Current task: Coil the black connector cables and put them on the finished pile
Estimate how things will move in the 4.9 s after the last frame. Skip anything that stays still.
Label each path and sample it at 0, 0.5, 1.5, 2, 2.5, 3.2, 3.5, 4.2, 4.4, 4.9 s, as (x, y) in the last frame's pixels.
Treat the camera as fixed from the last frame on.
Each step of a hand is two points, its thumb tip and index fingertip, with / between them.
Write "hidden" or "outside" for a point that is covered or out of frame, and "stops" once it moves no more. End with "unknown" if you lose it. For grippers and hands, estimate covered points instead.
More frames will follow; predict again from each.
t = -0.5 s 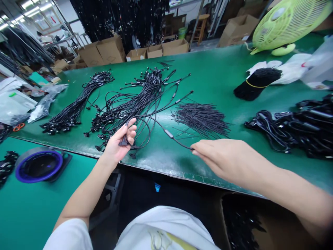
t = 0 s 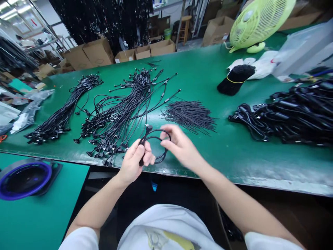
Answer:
black connector cable: (155, 144) (152, 148) (163, 166) (139, 140) (148, 143) (169, 158) (167, 156) (171, 169) (174, 168) (163, 147)
left hand: (145, 145)/(152, 154) (148, 155)/(156, 164) (166, 164)/(173, 174) (142, 140)/(146, 145) (151, 147)/(153, 155) (171, 158)/(173, 167) (169, 157)/(166, 167) (167, 171)/(165, 178) (167, 169)/(165, 176) (162, 151)/(165, 158)
right hand: (161, 139)/(162, 140) (163, 137)/(165, 150) (156, 134)/(157, 143) (148, 161)/(144, 159) (155, 148)/(157, 136) (166, 129)/(166, 141) (166, 142)/(162, 145) (171, 176)/(176, 173) (184, 160)/(183, 160) (219, 122)/(216, 124)

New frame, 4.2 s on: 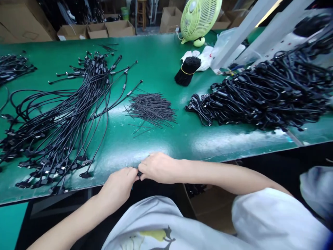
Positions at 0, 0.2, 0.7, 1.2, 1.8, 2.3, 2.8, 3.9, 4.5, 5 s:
black connector cable: (139, 173) (142, 172) (127, 153) (132, 156) (125, 167) (109, 157) (104, 192) (136, 149) (226, 95) hidden
black twist tie: hidden hidden (176, 116) (137, 160) (124, 163) (111, 166) (106, 183) (137, 150) hidden hidden
left hand: (135, 177)/(134, 186) (134, 175)/(134, 182) (126, 160)/(131, 164) (127, 164)/(134, 154) (123, 174)/(130, 161) (103, 165)/(119, 151) (89, 171)/(123, 176) (143, 181)/(130, 150) unknown
right hand: (140, 181)/(145, 175) (150, 162)/(149, 160) (177, 116)/(175, 117) (144, 152)/(144, 155) (125, 189)/(118, 182) (114, 170)/(118, 174) (117, 178)/(121, 182) (137, 154)/(135, 160) (232, 98)/(230, 92) unknown

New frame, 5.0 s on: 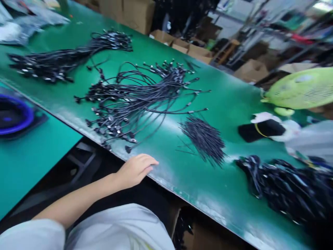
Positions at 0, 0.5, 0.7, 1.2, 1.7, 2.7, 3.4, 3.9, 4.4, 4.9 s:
black connector cable: hidden hidden hidden hidden (132, 60) (26, 61) hidden (135, 115) (134, 91) (160, 138)
bunch of uncoiled black cables: (138, 99) (138, 99) (141, 101) (143, 109) (150, 97) stops
left hand: (151, 167)/(159, 165) (110, 101)/(110, 88) (119, 79)/(116, 74) (119, 106)/(121, 106) (106, 72)/(111, 75) (44, 84)/(45, 61) (10, 57)/(22, 80) (128, 122)/(131, 133) (73, 81)/(91, 75) (150, 132)/(149, 148)

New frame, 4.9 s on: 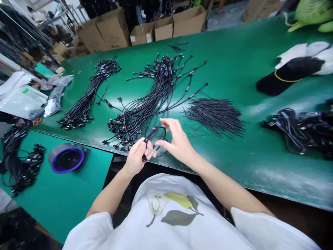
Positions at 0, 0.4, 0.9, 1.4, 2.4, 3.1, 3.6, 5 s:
black connector cable: (156, 141) (155, 141) (165, 152) (171, 160) (158, 151) (162, 148) (163, 151) (159, 145)
left hand: (145, 141)/(151, 150) (143, 137)/(147, 148) (170, 158)/(170, 153) (177, 171)/(177, 158) (153, 148)/(166, 152) (156, 147)/(168, 151) (146, 147)/(169, 161) (142, 145)/(146, 157)
right hand: (156, 139)/(159, 133) (162, 132)/(160, 143) (168, 131)/(163, 139) (165, 131)/(163, 139) (163, 150)/(164, 149) (171, 139)/(167, 142) (173, 140)/(169, 143) (204, 131)/(202, 128)

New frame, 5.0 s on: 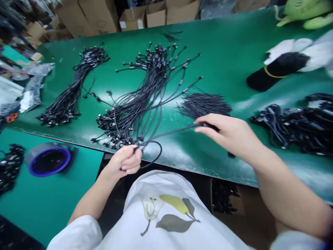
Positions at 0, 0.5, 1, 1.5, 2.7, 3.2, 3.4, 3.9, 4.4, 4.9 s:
black connector cable: (152, 144) (157, 144) (156, 141) (157, 150) (167, 166) (170, 167) (169, 165) (157, 134) (162, 136) (163, 144)
black twist tie: hidden hidden hidden hidden hidden hidden hidden (183, 112) (163, 144) (160, 148)
left hand: (133, 146)/(137, 158) (154, 153)/(162, 157) (145, 139)/(152, 150) (164, 160)/(164, 164) (171, 165)/(166, 174) (172, 170)/(167, 175) (170, 166)/(166, 173) (158, 140)/(158, 145) (161, 141)/(166, 136) (163, 150)/(165, 153)
right hand: (198, 128)/(195, 125) (164, 149)/(164, 154) (160, 132)/(157, 133) (161, 131)/(150, 135) (168, 172)/(170, 166) (175, 166)/(178, 168) (174, 163)/(177, 165) (185, 111)/(185, 112) (165, 147)/(164, 148) (161, 159)/(158, 155)

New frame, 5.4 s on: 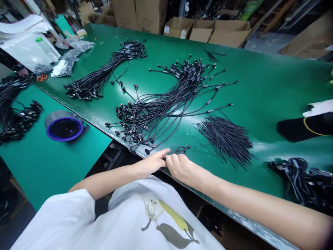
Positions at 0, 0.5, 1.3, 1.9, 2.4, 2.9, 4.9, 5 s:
black connector cable: (176, 153) (176, 153) (175, 146) (198, 162) hidden hidden hidden hidden
black twist tie: (166, 158) (171, 152) (172, 149) hidden hidden hidden hidden hidden
left hand: (167, 166)/(172, 149) (168, 156)/(183, 153) (170, 153)/(175, 146) (196, 169)/(192, 162) (186, 166)/(184, 164) (147, 130)/(146, 118) (144, 150)/(150, 153) (150, 159)/(155, 165)
right hand: (173, 162)/(171, 161) (174, 147)/(175, 155) (174, 149)/(173, 160) (199, 159)/(190, 160) unknown

